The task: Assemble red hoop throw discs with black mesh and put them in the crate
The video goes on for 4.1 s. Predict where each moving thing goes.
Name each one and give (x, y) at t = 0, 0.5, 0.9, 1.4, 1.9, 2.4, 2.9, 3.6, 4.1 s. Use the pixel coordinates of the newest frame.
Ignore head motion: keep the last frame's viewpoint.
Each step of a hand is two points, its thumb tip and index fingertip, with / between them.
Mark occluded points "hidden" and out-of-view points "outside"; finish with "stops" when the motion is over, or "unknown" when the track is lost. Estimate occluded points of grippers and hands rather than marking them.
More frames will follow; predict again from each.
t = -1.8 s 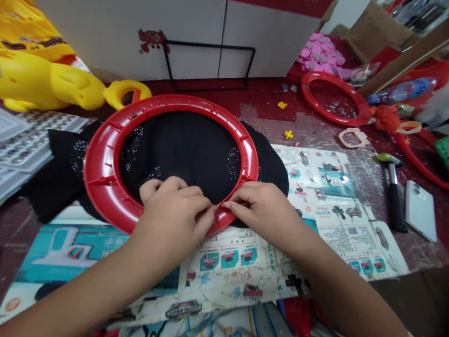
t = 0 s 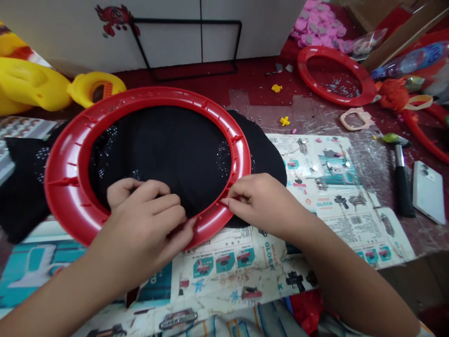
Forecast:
left hand: (190, 215)/(174, 233) (199, 210)/(190, 226) (196, 212)/(186, 227) (193, 213)/(202, 205) (190, 217)/(207, 205) (200, 211)/(192, 223) (195, 212)/(185, 229) (195, 212)/(185, 228) (187, 212)/(178, 225)
right hand: (229, 198)/(229, 207) (225, 197)/(226, 204) (229, 189)/(228, 199) (231, 191)/(229, 203) (229, 192)/(234, 199) (229, 192)/(238, 200) (233, 189)/(231, 194) (231, 178)/(228, 186) (232, 181)/(231, 188)

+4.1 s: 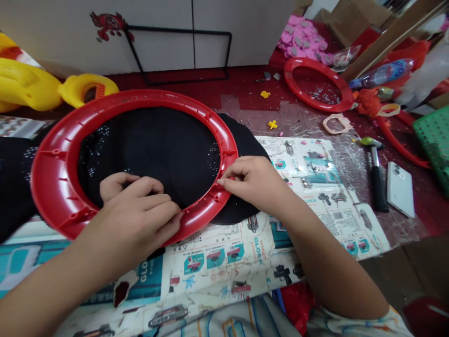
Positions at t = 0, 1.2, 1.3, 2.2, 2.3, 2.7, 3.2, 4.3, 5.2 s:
large red plastic hoop: (136, 170) (133, 163) (133, 164) (125, 160) (123, 160) (126, 162) (148, 161) (144, 171) (137, 168)
left hand: (178, 208)/(169, 221) (182, 200)/(179, 211) (182, 201)/(177, 212) (182, 200)/(176, 217) (184, 200)/(176, 216) (174, 206)/(167, 213) (189, 196)/(185, 207) (181, 205)/(178, 215) (172, 210)/(168, 220)
right hand: (222, 178)/(221, 185) (212, 182)/(208, 188) (212, 181)/(210, 187) (210, 181)/(218, 191) (210, 182)/(217, 189) (216, 184)/(214, 189) (217, 183)/(218, 190) (216, 195)/(218, 204) (202, 198)/(223, 202)

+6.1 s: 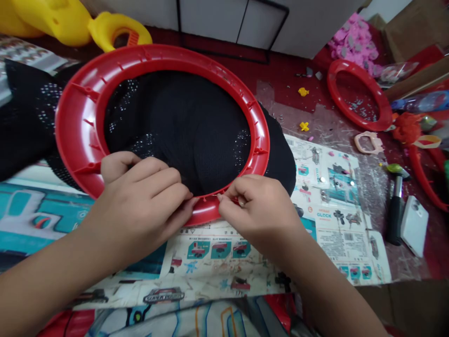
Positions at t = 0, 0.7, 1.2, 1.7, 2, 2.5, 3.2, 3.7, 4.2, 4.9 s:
large red plastic hoop: (163, 136) (161, 135) (161, 135) (161, 134) (163, 136) (159, 135) (161, 140) (165, 145) (170, 142) (164, 143)
left hand: (192, 194)/(181, 206) (192, 192)/(181, 204) (193, 193)/(183, 205) (183, 204)/(205, 200) (187, 203)/(214, 194) (194, 196)/(187, 204) (184, 205)/(186, 202) (198, 199)/(206, 202) (205, 204)/(202, 204) (211, 194)/(202, 207)
right hand: (226, 194)/(231, 208) (228, 183)/(234, 194) (236, 185)/(232, 196) (237, 187)/(233, 197) (238, 188)/(234, 197) (232, 186)/(242, 201) (233, 191)/(234, 204) (240, 188)/(231, 197) (239, 191)/(240, 206) (249, 177)/(245, 185)

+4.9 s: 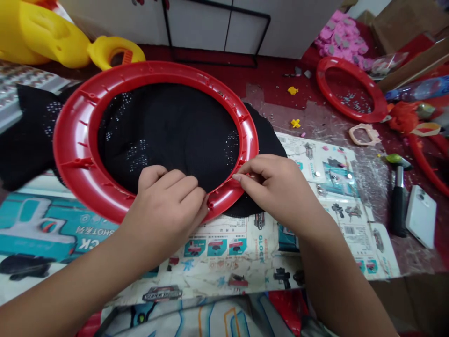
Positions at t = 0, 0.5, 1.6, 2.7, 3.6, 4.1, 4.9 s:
large red plastic hoop: (156, 146) (154, 145) (170, 140) (160, 144) (153, 140) stops
left hand: (204, 192)/(196, 205) (203, 195)/(210, 192) (180, 190)/(206, 190) (204, 193)/(196, 207) (201, 192)/(187, 206) stops
right hand: (240, 174)/(237, 182) (235, 175)/(236, 186) (229, 187)/(226, 198) (240, 176)/(235, 182) (230, 176)/(252, 189) (228, 177)/(258, 187) (234, 180)/(235, 189)

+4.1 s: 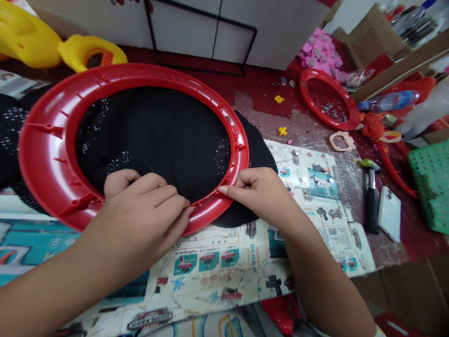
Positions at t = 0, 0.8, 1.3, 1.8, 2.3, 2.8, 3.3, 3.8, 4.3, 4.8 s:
left hand: (189, 206)/(177, 217) (188, 203)/(175, 218) (189, 204)/(178, 217) (193, 205)/(181, 211) (197, 200)/(192, 208) (196, 201)/(188, 211) (195, 210)/(193, 199) (191, 205)/(194, 203) (200, 199)/(191, 212) (197, 199)/(186, 217)
right hand: (218, 187)/(247, 197) (224, 190)/(225, 200) (226, 187)/(230, 198) (220, 191)/(232, 203) (223, 188)/(228, 198) (227, 179)/(225, 184) (221, 191)/(220, 200) (229, 185)/(234, 196) (226, 189)/(232, 200) (227, 179)/(231, 188)

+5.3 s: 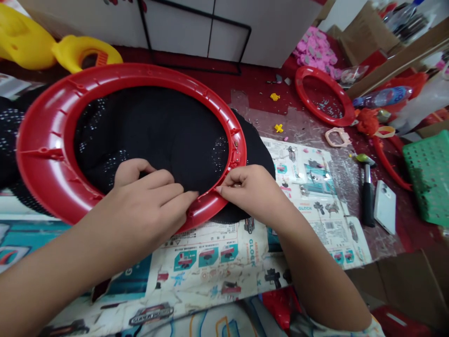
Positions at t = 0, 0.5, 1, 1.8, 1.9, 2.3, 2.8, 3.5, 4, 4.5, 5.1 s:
large red plastic hoop: (133, 150) (133, 149) (142, 152) (129, 154) (130, 151) (128, 149) (132, 149) (137, 148) (140, 148) (137, 148) (142, 154)
left hand: (187, 200)/(192, 198) (184, 202)/(203, 190) (199, 195)/(198, 202) (190, 198)/(189, 211) (186, 199)/(183, 212) (191, 200)/(190, 198) (185, 195)/(180, 213) (198, 202)/(191, 198) (195, 192)/(184, 210) (195, 194)/(185, 211) (199, 196)/(191, 207)
right hand: (224, 186)/(226, 198) (225, 186)/(225, 196) (224, 188)/(227, 198) (226, 172)/(228, 180) (223, 176)/(226, 185) (212, 187)/(217, 198) (224, 176)/(222, 182) (215, 184)/(216, 194) (219, 194)/(221, 203) (213, 185)/(209, 194) (216, 199)/(216, 205)

